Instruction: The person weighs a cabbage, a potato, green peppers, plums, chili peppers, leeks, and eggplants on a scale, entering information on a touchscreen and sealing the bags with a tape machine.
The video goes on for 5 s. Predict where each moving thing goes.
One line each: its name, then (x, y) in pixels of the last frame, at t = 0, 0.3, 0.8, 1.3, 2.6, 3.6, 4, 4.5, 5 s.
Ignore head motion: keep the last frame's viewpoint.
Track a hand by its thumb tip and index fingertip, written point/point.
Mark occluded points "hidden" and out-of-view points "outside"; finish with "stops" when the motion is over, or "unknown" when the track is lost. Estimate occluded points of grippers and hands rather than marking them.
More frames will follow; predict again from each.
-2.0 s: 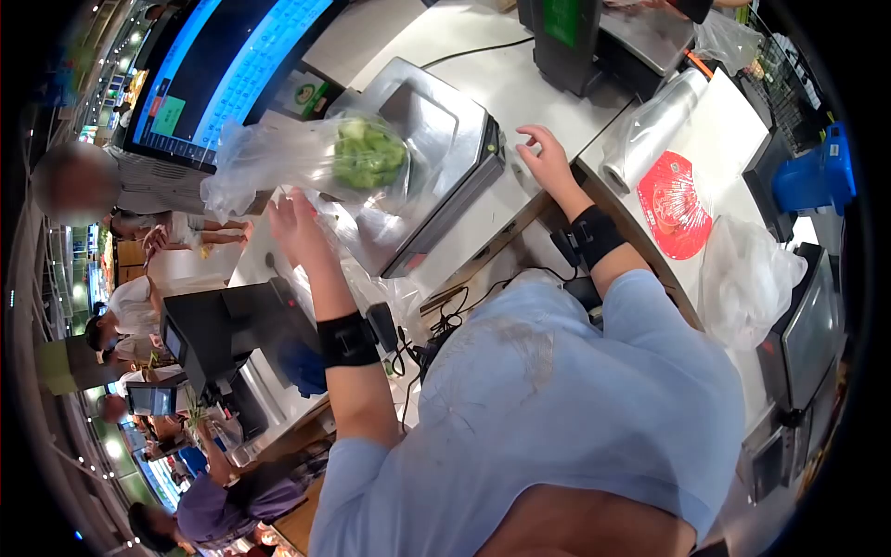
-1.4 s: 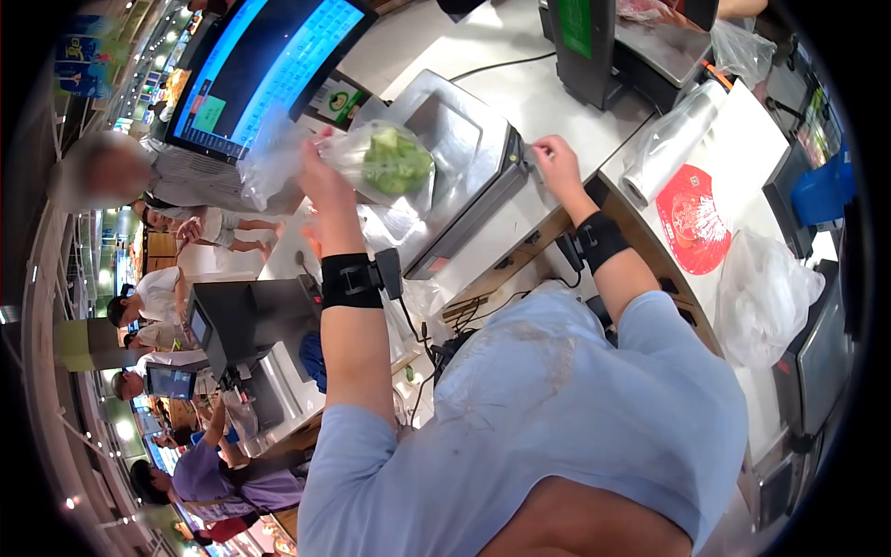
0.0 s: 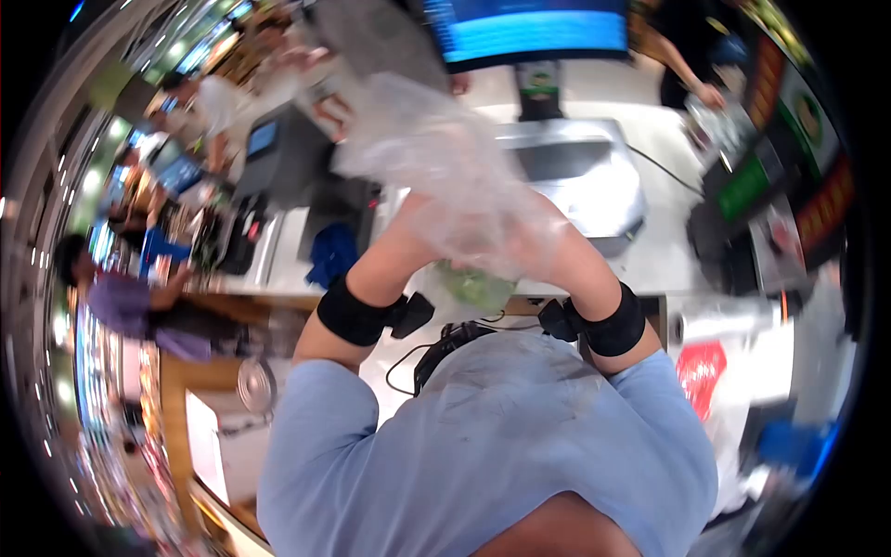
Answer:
clear bag of green vegetables: (471, 272) (375, 258) (310, 252) (287, 258) (354, 143) (422, 139) (430, 151) (413, 146) (413, 146)
clear bag of red peppers: hidden (447, 163) (447, 163) (447, 163) (437, 164) (565, 150) (567, 163) (564, 176) (564, 176)
left hand: (507, 211)/(499, 168) (353, 193)/(359, 178) (246, 213)/(242, 205) (241, 215)/(242, 215) (292, 94)/(302, 101) (379, 96)/(385, 100) (409, 116)/(410, 127) (435, 117)/(430, 107) (467, 31)/(465, 17)
right hand: (469, 251)/(464, 181) (342, 222)/(326, 202) (278, 235)/(283, 235) (268, 237)/(271, 232) (432, 155)/(427, 141) (556, 62)/(554, 74) (578, 101)/(595, 111) (679, 205)/(682, 220) (640, 271)/(629, 280)

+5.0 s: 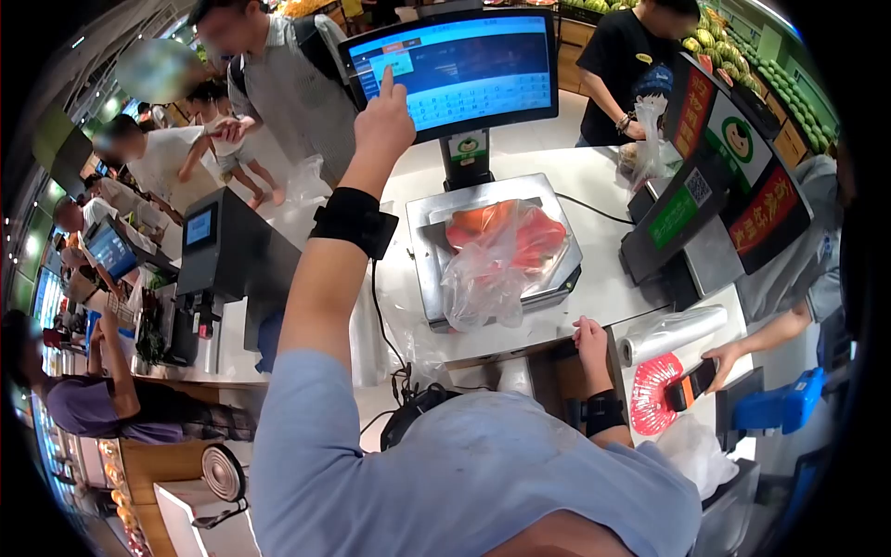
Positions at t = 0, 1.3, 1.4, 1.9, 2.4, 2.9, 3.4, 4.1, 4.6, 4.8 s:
clear bag of red peppers: (501, 242) (508, 250) (519, 250) (517, 228) (490, 243) (516, 275) (525, 356) (398, 408) (261, 381) (246, 351)
white barcode label: hidden hidden (579, 288) (595, 288) (548, 284) (532, 309) (523, 366) (402, 420) hidden hidden
left hand: (401, 111)/(399, 95) (491, 327)/(452, 263) (516, 323)/(480, 262) (452, 199)/(465, 197) (433, 174)/(439, 158) (466, 205)/(485, 184) (515, 263)/(504, 248) (346, 396)/(351, 340) (218, 346)/(207, 355) (208, 322)/(199, 335)
right hand: (583, 313)/(573, 323) (589, 292)/(596, 281) (585, 288)/(592, 276) (607, 284)/(607, 285) (560, 280)/(561, 268) (528, 303)/(549, 256) (504, 337)/(481, 298) (350, 394)/(339, 389) (226, 347)/(230, 347) (221, 332)/(222, 328)

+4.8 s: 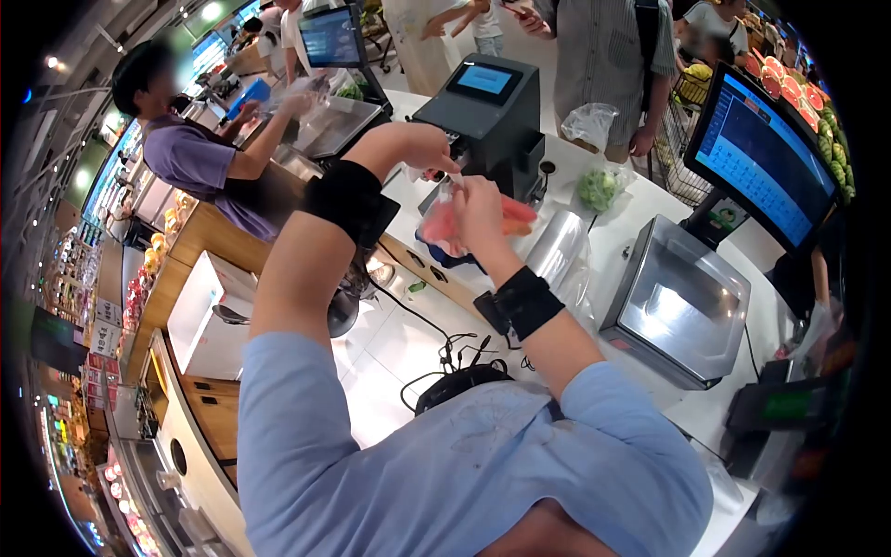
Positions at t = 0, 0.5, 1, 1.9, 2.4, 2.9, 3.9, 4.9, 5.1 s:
clear bag of red peppers: (466, 223) (437, 218) (447, 218) (632, 181) (619, 207) (580, 130) stops
roll of clear plastic bags: (555, 248) (555, 248) (555, 248) (549, 263) (546, 257) (529, 259) (524, 259) (530, 252) (537, 245)
left hand: (456, 168)/(429, 171) (440, 156)/(419, 156) (443, 154)/(420, 157) (538, 284)/(535, 259) (542, 304)/(536, 254) (520, 284)/(509, 240) (560, 259)/(560, 211) (543, 248)/(542, 213) (540, 267)/(551, 238)
right hand: (456, 187)/(456, 184) (439, 182)/(442, 177) (443, 181)/(445, 178) (653, 148)/(653, 153) (646, 178)/(645, 185) (575, 263)/(590, 261) (589, 351)/(583, 362) (592, 249)/(609, 252) (580, 245)/(605, 241)

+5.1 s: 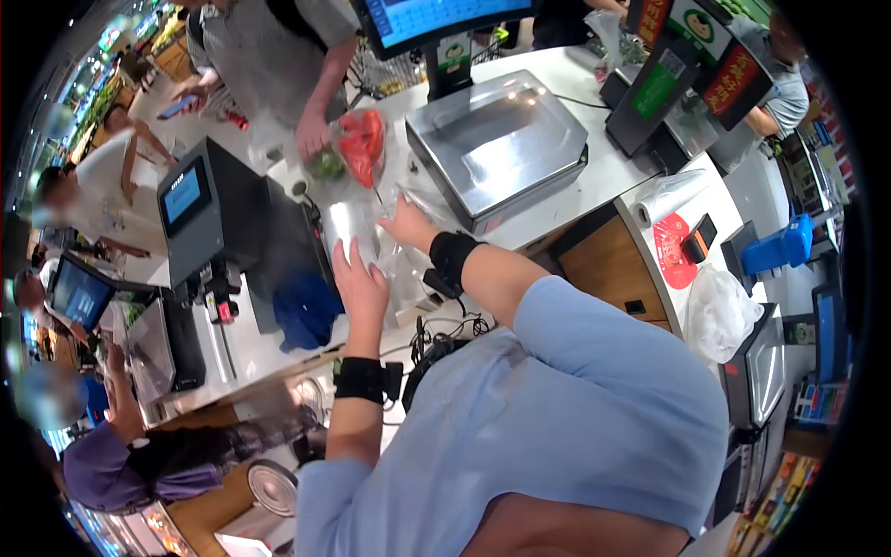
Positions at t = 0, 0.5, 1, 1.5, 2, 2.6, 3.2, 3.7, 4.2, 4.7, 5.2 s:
clear bag of pale green stalks: hidden hidden hidden hidden (654, 18) (654, 18) (654, 18) (654, 18) (571, 54) (599, 26) (659, 15)
roll of clear plastic bags: (354, 251) (350, 270) stops
empty clear plastic bag: (406, 251) (415, 229) (426, 226) stops
left hand: (374, 263)/(353, 236) (434, 267)/(416, 249) (505, 233)/(503, 229) (529, 201)/(531, 200) (529, 200)/(530, 199) (529, 196)/(529, 201) (555, 193)/(552, 197) (566, 192)/(562, 196) (554, 209)/(549, 214) (555, 202)/(550, 206) (566, 188)/(561, 192)
right hand: (379, 209)/(391, 182) (472, 254)/(477, 256) (530, 241)/(530, 244) (564, 206)/(536, 204) (565, 204)/(534, 202) (614, 94)/(608, 99) (613, 108)/(606, 112) (596, 74)/(596, 62) (526, 69)/(524, 50) (577, 40)/(580, 49) (628, 13)/(625, 17)

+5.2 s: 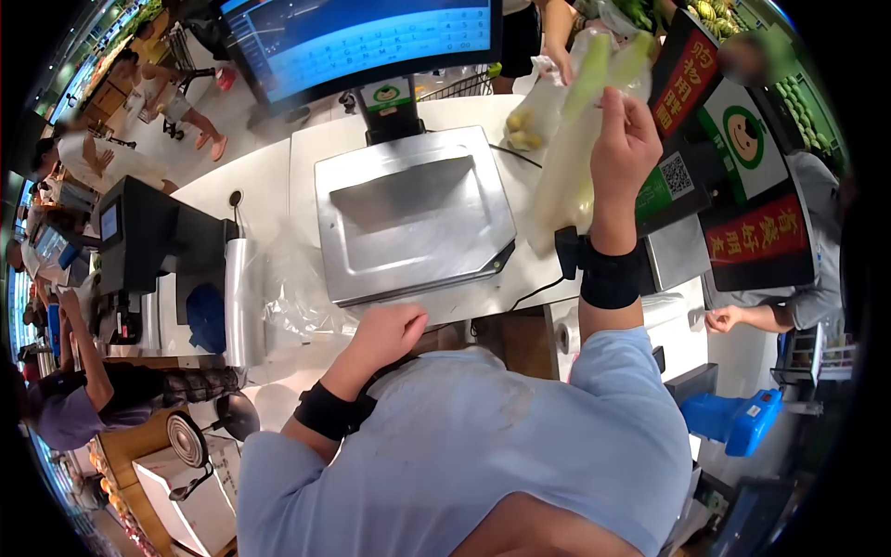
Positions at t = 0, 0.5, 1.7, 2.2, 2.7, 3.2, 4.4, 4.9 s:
clear bag of pale green stalks: (578, 146) (376, 249) (429, 205) (429, 205) (429, 205) (429, 205) (471, 278) (437, 317)
white barcode label: hidden hidden hidden hidden hidden (514, 265) (465, 267) (537, 395)
left hand: (424, 317)/(420, 316) (368, 342)/(368, 338) (283, 77)/(267, 63) (291, 122)/(281, 109) (352, 205)/(353, 200) (439, 144)/(428, 108) (463, 146)/(547, 231) (438, 329)/(425, 316)
right hand: (608, 90)/(604, 95) (415, 146)/(421, 150) (494, 285)/(490, 293) (529, 280)/(525, 285) (554, 287)/(553, 285) (516, 265)/(524, 251) (456, 262)/(472, 245) (491, 235)/(541, 157)

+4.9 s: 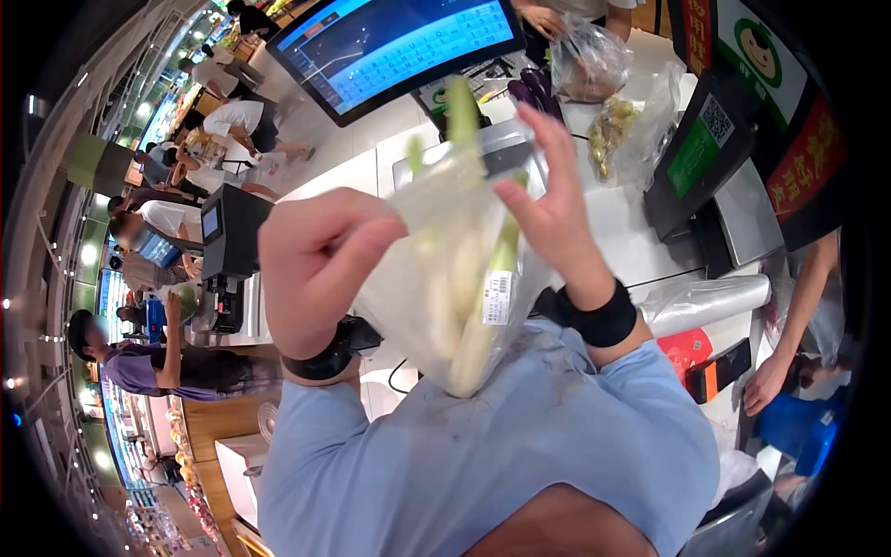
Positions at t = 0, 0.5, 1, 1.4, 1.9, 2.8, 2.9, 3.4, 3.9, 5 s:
clear bag of pale green stalks: (462, 265) (474, 300) (485, 313) (463, 317) (466, 315) (389, 333) (376, 355) (340, 350) (334, 325) (278, 317)
white barcode label: (497, 297) (423, 345) hidden hidden hidden (336, 378) (325, 377) (286, 372) (282, 352) (241, 325)
left hand: (373, 209)/(380, 211) (423, 288)/(407, 282) (393, 384)/(351, 369) (334, 375)/(318, 368) (345, 349)/(319, 350) (324, 344)/(307, 348) (322, 337)/(306, 344) (263, 321)/(239, 304) (252, 325)/(241, 286) (217, 294)/(214, 301)
right hand: (488, 177)/(519, 103) (494, 260)/(496, 256) (497, 263)/(510, 270) (504, 290)/(490, 265) (534, 274)/(526, 278) (395, 283)/(369, 229) (343, 357)/(305, 294) (271, 337)/(282, 346) (251, 325)/(258, 328) (246, 304)/(248, 302)

